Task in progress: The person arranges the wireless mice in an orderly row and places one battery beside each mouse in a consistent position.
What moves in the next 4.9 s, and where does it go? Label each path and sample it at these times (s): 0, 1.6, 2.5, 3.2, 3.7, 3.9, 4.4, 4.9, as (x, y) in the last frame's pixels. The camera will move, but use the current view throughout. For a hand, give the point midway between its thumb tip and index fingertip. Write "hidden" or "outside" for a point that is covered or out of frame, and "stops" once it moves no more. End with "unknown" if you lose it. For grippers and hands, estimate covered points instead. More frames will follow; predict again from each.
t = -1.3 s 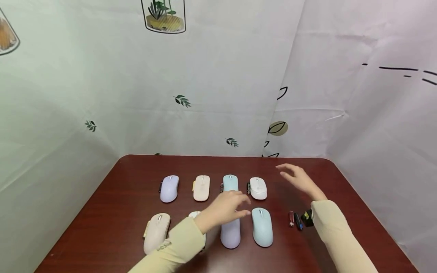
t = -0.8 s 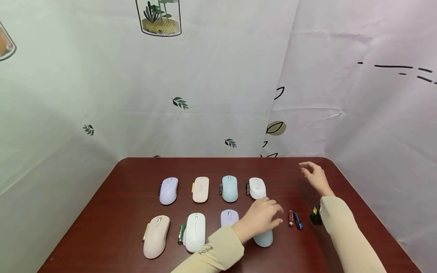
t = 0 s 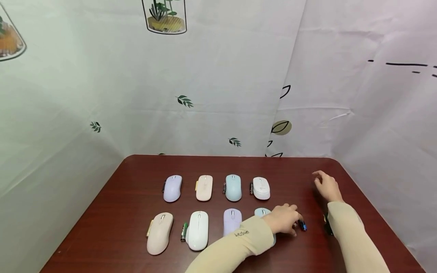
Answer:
red battery: hidden hidden (271, 193) (259, 193) (248, 196) (246, 196) (234, 198) (229, 202)
blue battery: (302, 224) (319, 223) (312, 221) (293, 215) (297, 215) stops
left hand: (300, 233) (285, 217) (272, 198) (259, 196) (247, 200) (244, 199) (233, 202) (227, 205)
right hand: (315, 178) (314, 216) (302, 213) (285, 208) (291, 207) stops

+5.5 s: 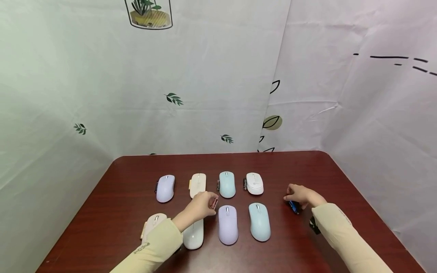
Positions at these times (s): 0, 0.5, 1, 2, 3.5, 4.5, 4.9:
red battery: (214, 204) (209, 207) (209, 215) (214, 220) (218, 220) (217, 225) (217, 225)
left hand: (213, 208) (208, 211) (208, 219) (212, 230) (216, 224) (273, 205) (298, 212)
right hand: (286, 200) (277, 194) (251, 196) (224, 229) (228, 223) (285, 176) (298, 175)

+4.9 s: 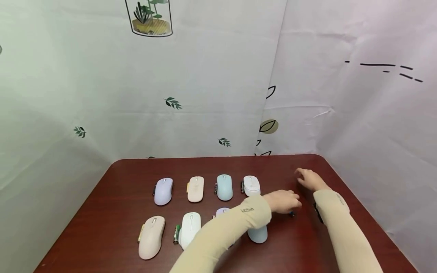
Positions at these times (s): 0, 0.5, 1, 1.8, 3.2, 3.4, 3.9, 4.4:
blue battery: (292, 213) (290, 210) (288, 208) (274, 191) (238, 209) (240, 213) hidden hidden
left hand: (295, 213) (292, 219) (288, 216) (276, 197) (239, 215) (239, 220) (246, 223) (246, 223)
right hand: (295, 177) (300, 180) (297, 180) (272, 177) (250, 224) stops

